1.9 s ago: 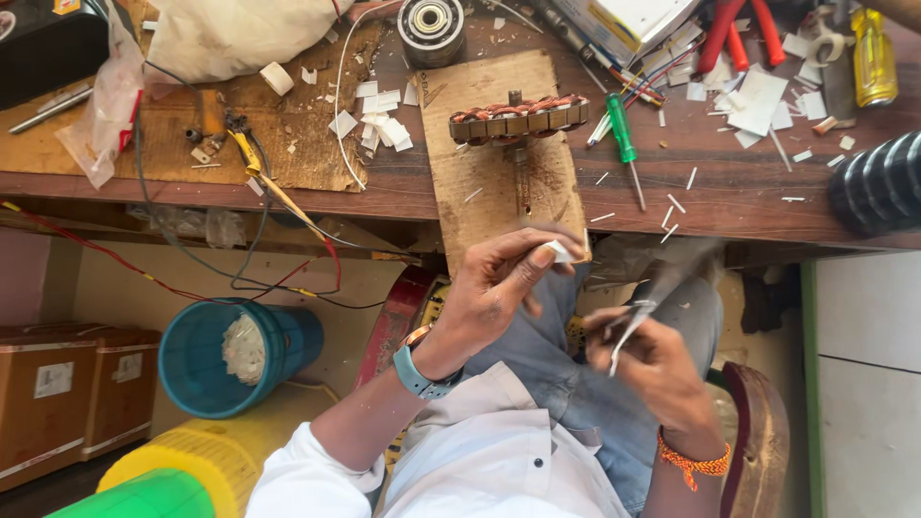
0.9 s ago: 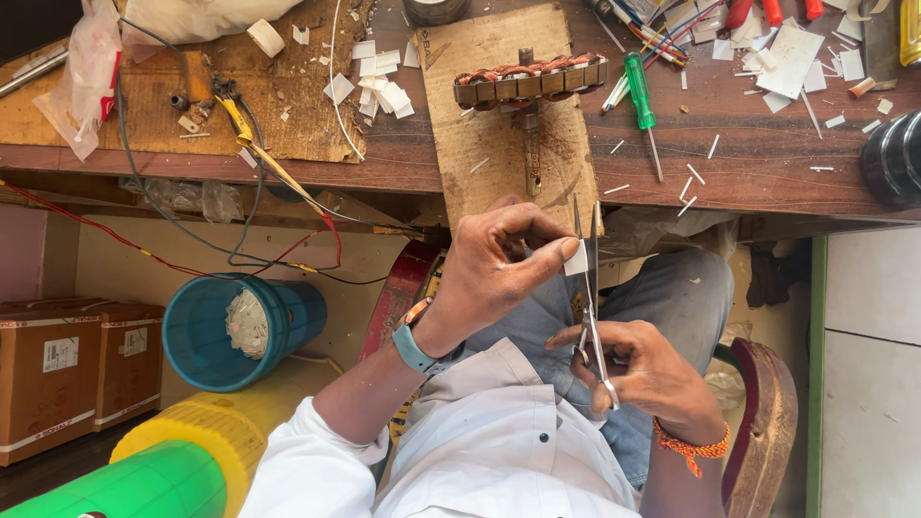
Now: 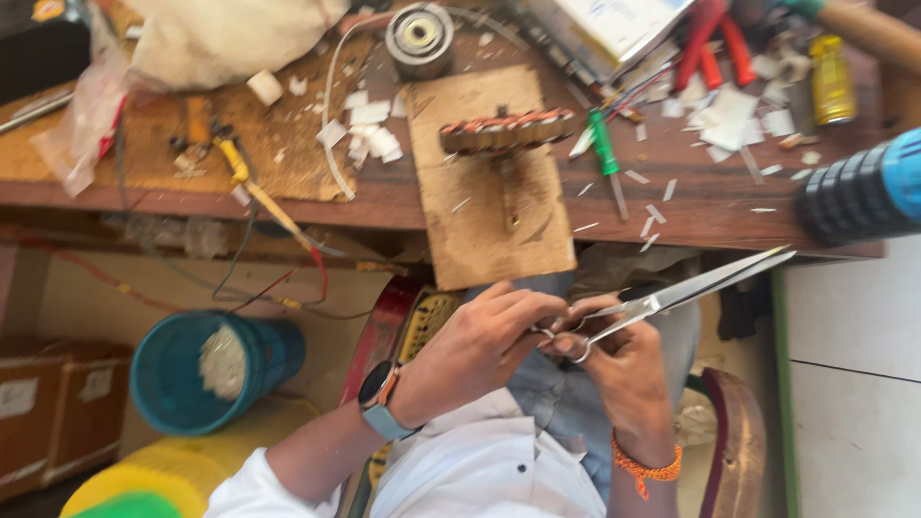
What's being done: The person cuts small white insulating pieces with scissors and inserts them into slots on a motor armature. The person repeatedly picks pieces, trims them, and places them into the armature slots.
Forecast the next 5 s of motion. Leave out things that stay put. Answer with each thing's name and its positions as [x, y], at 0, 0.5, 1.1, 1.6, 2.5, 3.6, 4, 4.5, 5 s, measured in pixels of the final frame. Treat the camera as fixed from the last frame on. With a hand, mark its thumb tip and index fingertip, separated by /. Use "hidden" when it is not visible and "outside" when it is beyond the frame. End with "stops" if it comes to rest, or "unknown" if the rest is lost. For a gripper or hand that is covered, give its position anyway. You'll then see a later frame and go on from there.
steel scissors: [655, 302] [657, 332] [556, 333] [538, 332] [537, 325] [542, 339] [749, 217] [681, 181] [681, 181]
small white insulating piece: hidden hidden [541, 287] [521, 279] [504, 254] [504, 258] [474, 246] [520, 288] [541, 300]
left hand: [547, 337]/[561, 308] [542, 353]/[568, 345] [534, 283]/[536, 271] [515, 271]/[516, 270] [497, 243]/[504, 241] [492, 253]/[503, 244] [461, 250]/[463, 239] [511, 289]/[509, 288] [533, 303]/[534, 301]
right hand: [559, 338]/[569, 316] [556, 337]/[581, 325] [540, 416]/[509, 352] [538, 429]/[510, 374] [529, 416]/[527, 389] [535, 423]/[531, 398] [713, 280]/[748, 228] [604, 267]/[593, 225] [546, 310]/[555, 300]

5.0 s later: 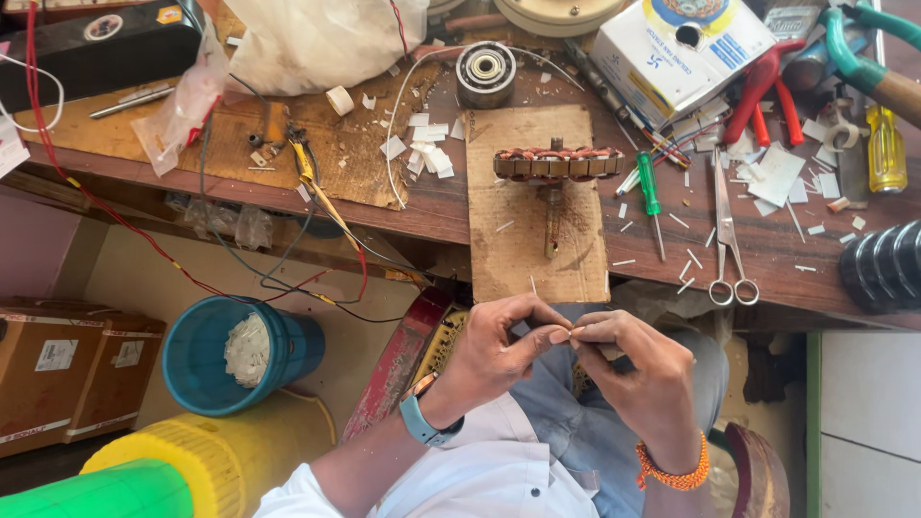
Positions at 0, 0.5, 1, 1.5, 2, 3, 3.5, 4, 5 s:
small white insulating piece: [571, 332] [567, 309] [598, 315] [610, 319] [610, 335] [601, 377] [602, 352] [615, 186] [608, 182]
copper-wound motor armature: [557, 165] [557, 165] [557, 165] [557, 165] [557, 165] [557, 165] [557, 165] [566, 165] [578, 167]
left hand: [564, 334]/[564, 332] [554, 311]/[556, 302] [582, 320]/[587, 305] [595, 325]/[606, 308] [609, 336]/[604, 336] [576, 383]/[602, 359] [586, 374]/[597, 334] [557, 211]/[594, 144] [594, 179]/[623, 140]
right hand: [576, 343]/[586, 334] [576, 311]/[576, 302] [599, 308]/[611, 297] [609, 319]/[627, 321] [608, 337]/[625, 337] [618, 377]/[613, 367] [616, 354]/[612, 343] [626, 182]/[635, 184] [622, 180]/[620, 177]

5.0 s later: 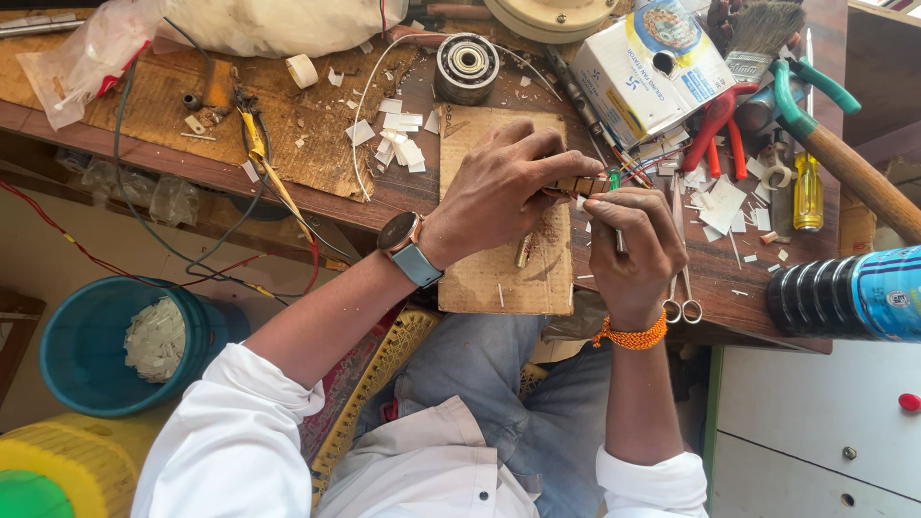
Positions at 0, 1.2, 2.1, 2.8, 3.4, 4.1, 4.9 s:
small white insulating piece: [581, 203] [584, 200] [560, 200] [551, 200] [542, 205] [520, 200] [531, 205]
copper-wound motor armature: [551, 183] [547, 182] [533, 180] [537, 183] [528, 188] stops
left hand: [566, 197]/[601, 164] [575, 208]/[568, 170] [552, 208]/[570, 165] [541, 211]/[551, 158] [538, 218]/[541, 163] [511, 203]/[514, 167] [522, 215]/[528, 164]
right hand: [593, 201]/[595, 200] [589, 208]/[588, 200] [557, 198]/[573, 196] [549, 203]/[571, 164] [542, 206]/[559, 166] [532, 209]/[537, 161] [539, 207]/[549, 162]

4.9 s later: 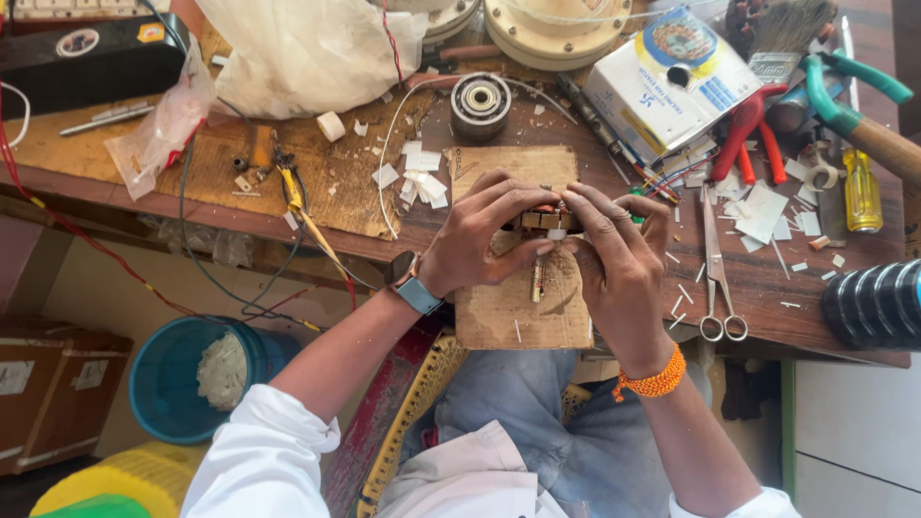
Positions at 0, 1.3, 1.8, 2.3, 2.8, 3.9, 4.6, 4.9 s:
small white insulating piece: hidden hidden hidden hidden hidden hidden [455, 138] [527, 401]
left hand: [548, 244]/[549, 195] [409, 186]/[396, 177] [425, 178]/[411, 154] [396, 137]/[432, 135] [442, 146]/[463, 127] [435, 129]/[425, 101] [455, 144]/[441, 145] [523, 405]/[519, 351]
right hand: [564, 236]/[569, 192] [690, 276]/[675, 265] [756, 364]/[744, 355] [751, 368]/[737, 361] [742, 351]/[730, 346] [722, 358]/[712, 347] [730, 397]/[718, 389] [557, 436]/[553, 413]

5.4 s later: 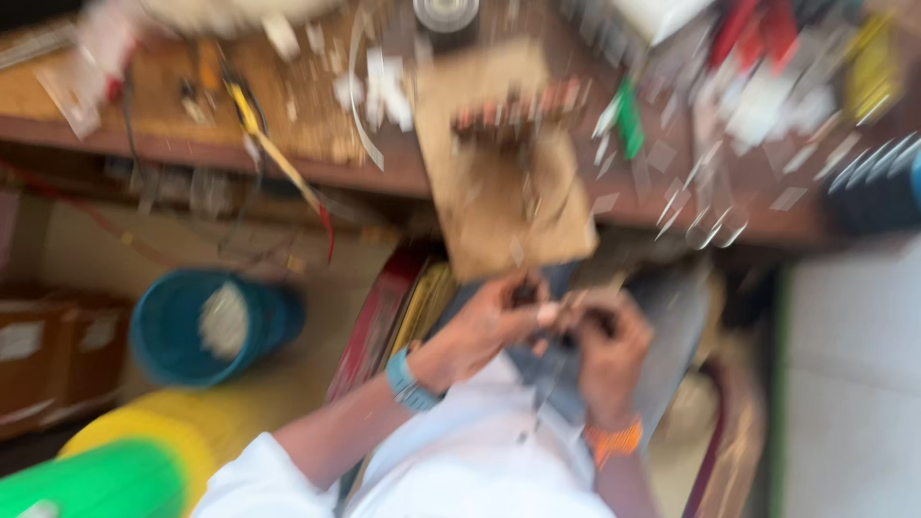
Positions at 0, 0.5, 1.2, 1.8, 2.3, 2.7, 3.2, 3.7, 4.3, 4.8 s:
steel scissors: [708, 165] [708, 165] [708, 165] [708, 165] [708, 165] [708, 165] [699, 169] [623, 282] [574, 275] [738, 269]
small white insulating piece: hidden hidden hidden hidden [567, 363] [556, 312] [555, 269] [550, 227] [563, 216] [521, 228]
left hand: [554, 313]/[550, 303] [498, 354]/[493, 350] [491, 366]/[488, 350] [563, 362]/[571, 345] [576, 367]/[571, 348] [559, 323]/[562, 311] [550, 268]/[560, 267] [548, 220]/[548, 217] [562, 204]/[562, 204] [531, 239]/[552, 214]
right hand: [577, 312]/[577, 311] [605, 296]/[602, 288] [564, 285]/[569, 268] [564, 383]/[565, 367] [565, 377]/[572, 367] [599, 315]/[603, 317] [696, 235]/[730, 205] [587, 342]/[578, 299] [558, 366]/[537, 307] [661, 324]/[650, 272]

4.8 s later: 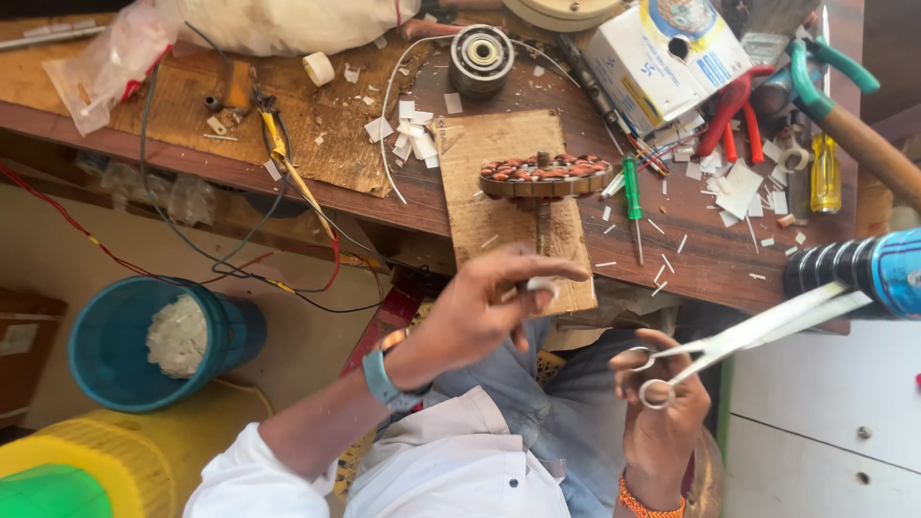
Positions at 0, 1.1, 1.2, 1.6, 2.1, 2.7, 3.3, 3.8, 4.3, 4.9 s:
steel scissors: [727, 342] [750, 423] [744, 426] [578, 362] [555, 351] [570, 331] [674, 308] [558, 349] [580, 352] [723, 294]
small white insulating piece: [543, 288] [514, 373] [517, 379] [540, 357] [560, 296] [571, 282] [579, 270] [582, 273] [586, 282] [547, 256]
left hand: [552, 300]/[572, 278] [512, 384]/[528, 371] [511, 395]/[525, 371] [530, 362]/[539, 354] [558, 285]/[555, 287] [563, 273]/[560, 275] [573, 267]/[574, 242] [574, 275]/[573, 268] [582, 277]/[578, 269] [534, 255]/[535, 253]
right hand: [660, 388]/[644, 335] [705, 421]/[693, 382] [679, 421]/[679, 391] [536, 425]/[534, 383] [560, 455]/[507, 395] [587, 426]/[536, 387] [587, 346]/[582, 309] [538, 426]/[526, 377] [552, 432]/[548, 401] [677, 348]/[684, 306]

